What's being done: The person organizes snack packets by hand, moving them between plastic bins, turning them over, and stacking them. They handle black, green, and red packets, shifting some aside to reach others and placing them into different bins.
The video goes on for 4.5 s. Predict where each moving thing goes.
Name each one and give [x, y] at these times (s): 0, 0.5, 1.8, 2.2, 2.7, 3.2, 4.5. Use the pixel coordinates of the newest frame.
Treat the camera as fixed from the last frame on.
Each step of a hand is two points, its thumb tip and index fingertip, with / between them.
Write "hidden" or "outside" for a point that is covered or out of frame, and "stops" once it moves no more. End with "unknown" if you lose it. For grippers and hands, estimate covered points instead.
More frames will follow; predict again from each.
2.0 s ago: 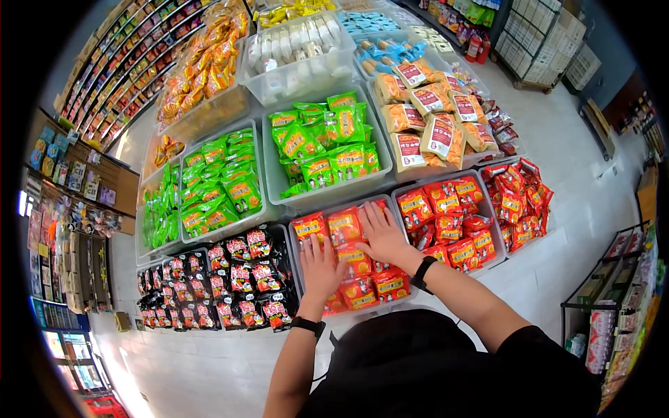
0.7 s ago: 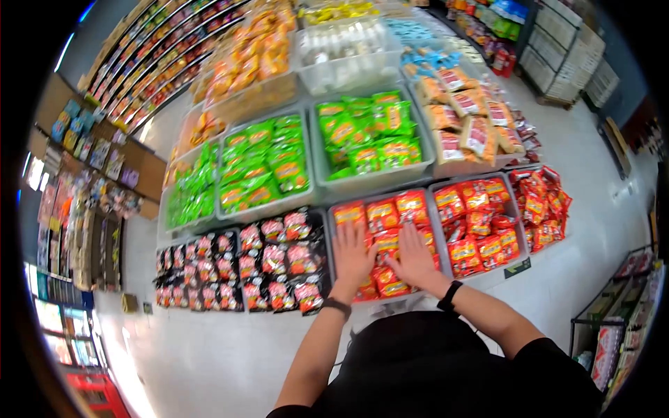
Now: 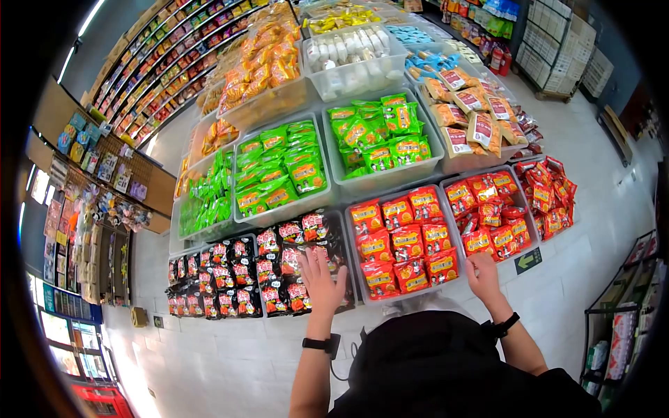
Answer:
red snack packet: [504, 241] [504, 241] [506, 238] [503, 236] [528, 206] [545, 194] [554, 177]
red snack packet: hidden hidden hidden hidden hidden [493, 207] [512, 181]
left hand: [342, 269]/[319, 250] [349, 270]/[330, 249] [492, 248]/[477, 237] [483, 220]/[471, 214] [510, 212]/[503, 211] [508, 206]/[500, 197] [519, 191]/[518, 192]
right hand: [468, 263]/[470, 263] [469, 269]/[470, 268] [525, 233]/[518, 230] [519, 241]/[513, 233] [537, 209]/[524, 199] [550, 198]/[538, 189] [556, 186]/[540, 183]

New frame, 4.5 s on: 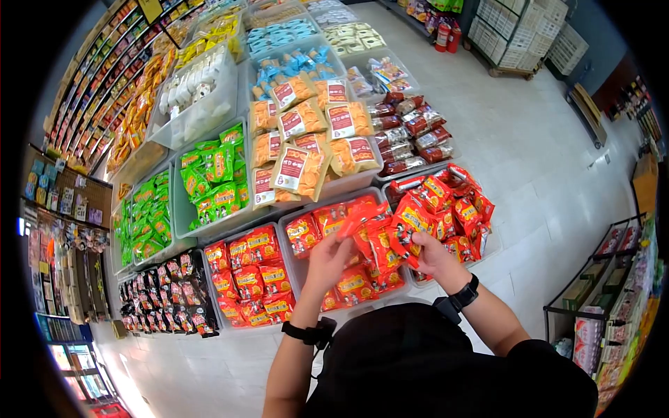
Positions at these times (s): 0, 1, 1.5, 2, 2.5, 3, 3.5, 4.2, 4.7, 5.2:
red snack packet: [413, 219] [325, 107] [332, 109] stops
red snack packet: [383, 249] [329, 142] [345, 143] stops
red snack packet: [361, 217] [307, 137] stops
red snack packet: hidden [339, 256] [343, 255] [333, 252] [241, 151] [262, 167] stops
red snack packet: hidden hidden hidden hidden [277, 161] [271, 234] [314, 260] stops
red snack packet: hidden hidden hidden hidden [324, 189] [364, 240] [353, 247] [378, 241] [362, 247] [345, 255]
left hand: [348, 242]/[351, 241] [333, 266]/[319, 252] [343, 269]/[328, 256] [336, 266]/[326, 253] [251, 155]/[258, 157] [274, 253]/[273, 240] [309, 262]/[305, 259] [316, 271]/[302, 264] [325, 267]/[307, 261] [329, 259]/[312, 241]
right hand: [412, 235]/[389, 227] [326, 110]/[349, 100] [361, 255]/[372, 252] [363, 254]/[372, 244] [346, 208]/[331, 181] [364, 257]/[369, 224] [358, 266]/[366, 224] [381, 243]/[368, 235] [368, 244]/[364, 238] [349, 253]/[346, 240]

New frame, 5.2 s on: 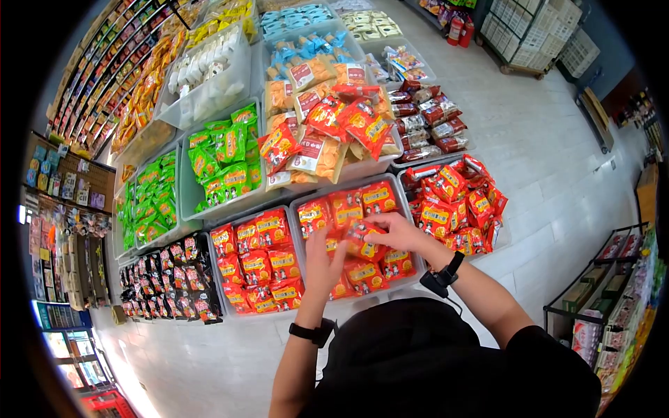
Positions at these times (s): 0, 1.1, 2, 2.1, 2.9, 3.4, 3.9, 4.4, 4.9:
red snack packet: [365, 126] [365, 126] [365, 126] [365, 126] [365, 126] [365, 126] [366, 127] [391, 177] [398, 214]
red snack packet: [363, 240] [350, 248] [359, 241] stops
left hand: [344, 244]/[327, 225] [354, 271]/[350, 251] [348, 236]/[351, 216] [352, 227]/[353, 205] [348, 220]/[346, 221] [346, 225]/[340, 213] [357, 228]/[345, 202] [338, 234]/[338, 220] [397, 239]/[386, 220]
right hand: [365, 239]/[361, 226] [356, 243]/[365, 240] [363, 230]/[372, 229] [363, 217]/[371, 211] [382, 220]/[383, 203] [349, 211]/[359, 219] [372, 147]/[388, 117] [404, 187]/[396, 166] [403, 224]/[403, 210]

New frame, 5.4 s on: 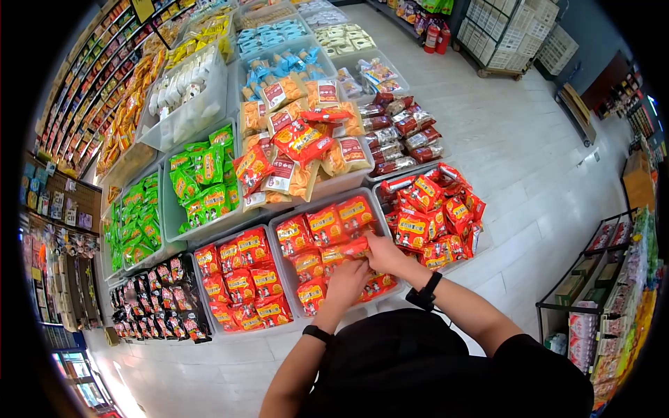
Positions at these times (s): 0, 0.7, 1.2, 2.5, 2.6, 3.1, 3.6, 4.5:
red snack packet: [326, 115] [326, 115] [326, 115] [321, 116] [324, 112] [362, 208] [355, 242] [325, 255]
red snack packet: [298, 138] [298, 138] [298, 138] [293, 135] [300, 133] [268, 226] [302, 265] [295, 265]
left hand: [369, 277]/[367, 264] [351, 276]/[342, 253] [350, 277]/[342, 256] [303, 148]/[273, 127] [307, 149]/[282, 126] [281, 246]/[268, 225] [315, 281]/[298, 279] [326, 270]/[308, 253]
right hand: [364, 252]/[362, 235] [372, 253]/[381, 231] [367, 242]/[368, 243] [333, 126]/[330, 102] [331, 120]/[333, 99] [381, 214]/[368, 203] [366, 245]/[364, 236] [354, 267]/[341, 260]

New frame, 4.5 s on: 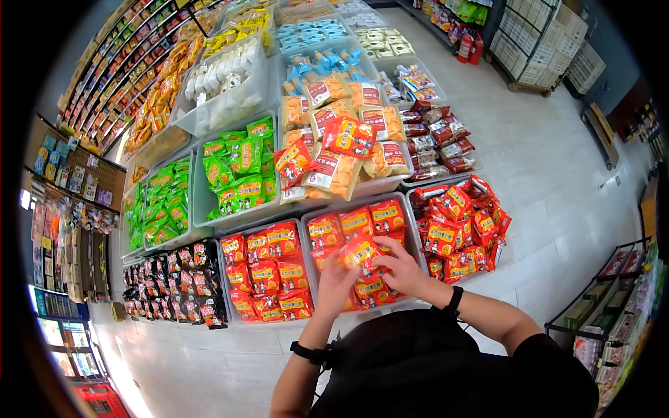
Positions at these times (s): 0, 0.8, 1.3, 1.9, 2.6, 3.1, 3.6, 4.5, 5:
red snack packet: [349, 138] [349, 138] [350, 133] [382, 120] [392, 238] [389, 247] [385, 252] [391, 244] [391, 244]
red snack packet: [294, 164] [294, 164] [292, 155] [298, 209] [353, 249] [355, 244] [351, 242] [399, 272] [399, 279]
left hand: [357, 269]/[340, 251] [281, 204]/[267, 194] [301, 159]/[269, 162] [293, 217]/[291, 204] [349, 251]/[345, 246] [351, 243]/[347, 234] [342, 239]/[337, 233] [373, 284]/[371, 267] [378, 295]/[379, 275]
right hand: [385, 268]/[374, 260] [367, 256]/[377, 252] [360, 146]/[371, 135] [375, 134]/[383, 112] [392, 239]/[399, 228] [392, 248]/[407, 238] [396, 259]/[388, 242] [402, 273]/[405, 264] [399, 280]/[413, 271]

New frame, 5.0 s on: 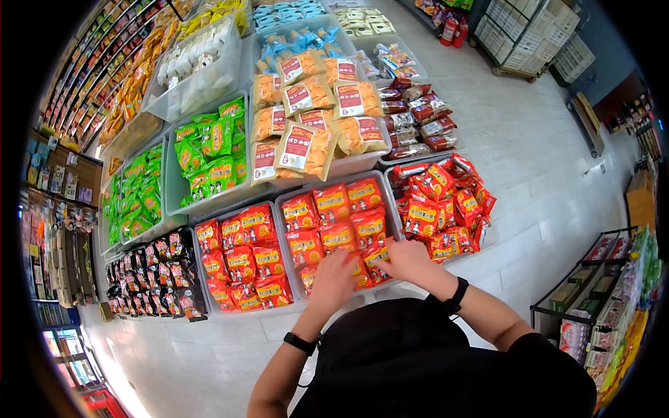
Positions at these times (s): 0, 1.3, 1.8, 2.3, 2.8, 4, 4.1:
left hand: [357, 280]/[357, 257] [372, 241]/[367, 223] [340, 249]/[343, 236] [342, 247]/[344, 233] [367, 251]/[368, 234] [327, 255]/[327, 238] [323, 265]/[323, 249]
right hand: [379, 263]/[393, 253] [374, 216]/[376, 211] [370, 231]/[385, 219] [373, 221]/[375, 217] [377, 221]/[385, 218] [371, 227]/[369, 218] [378, 235]/[378, 221]

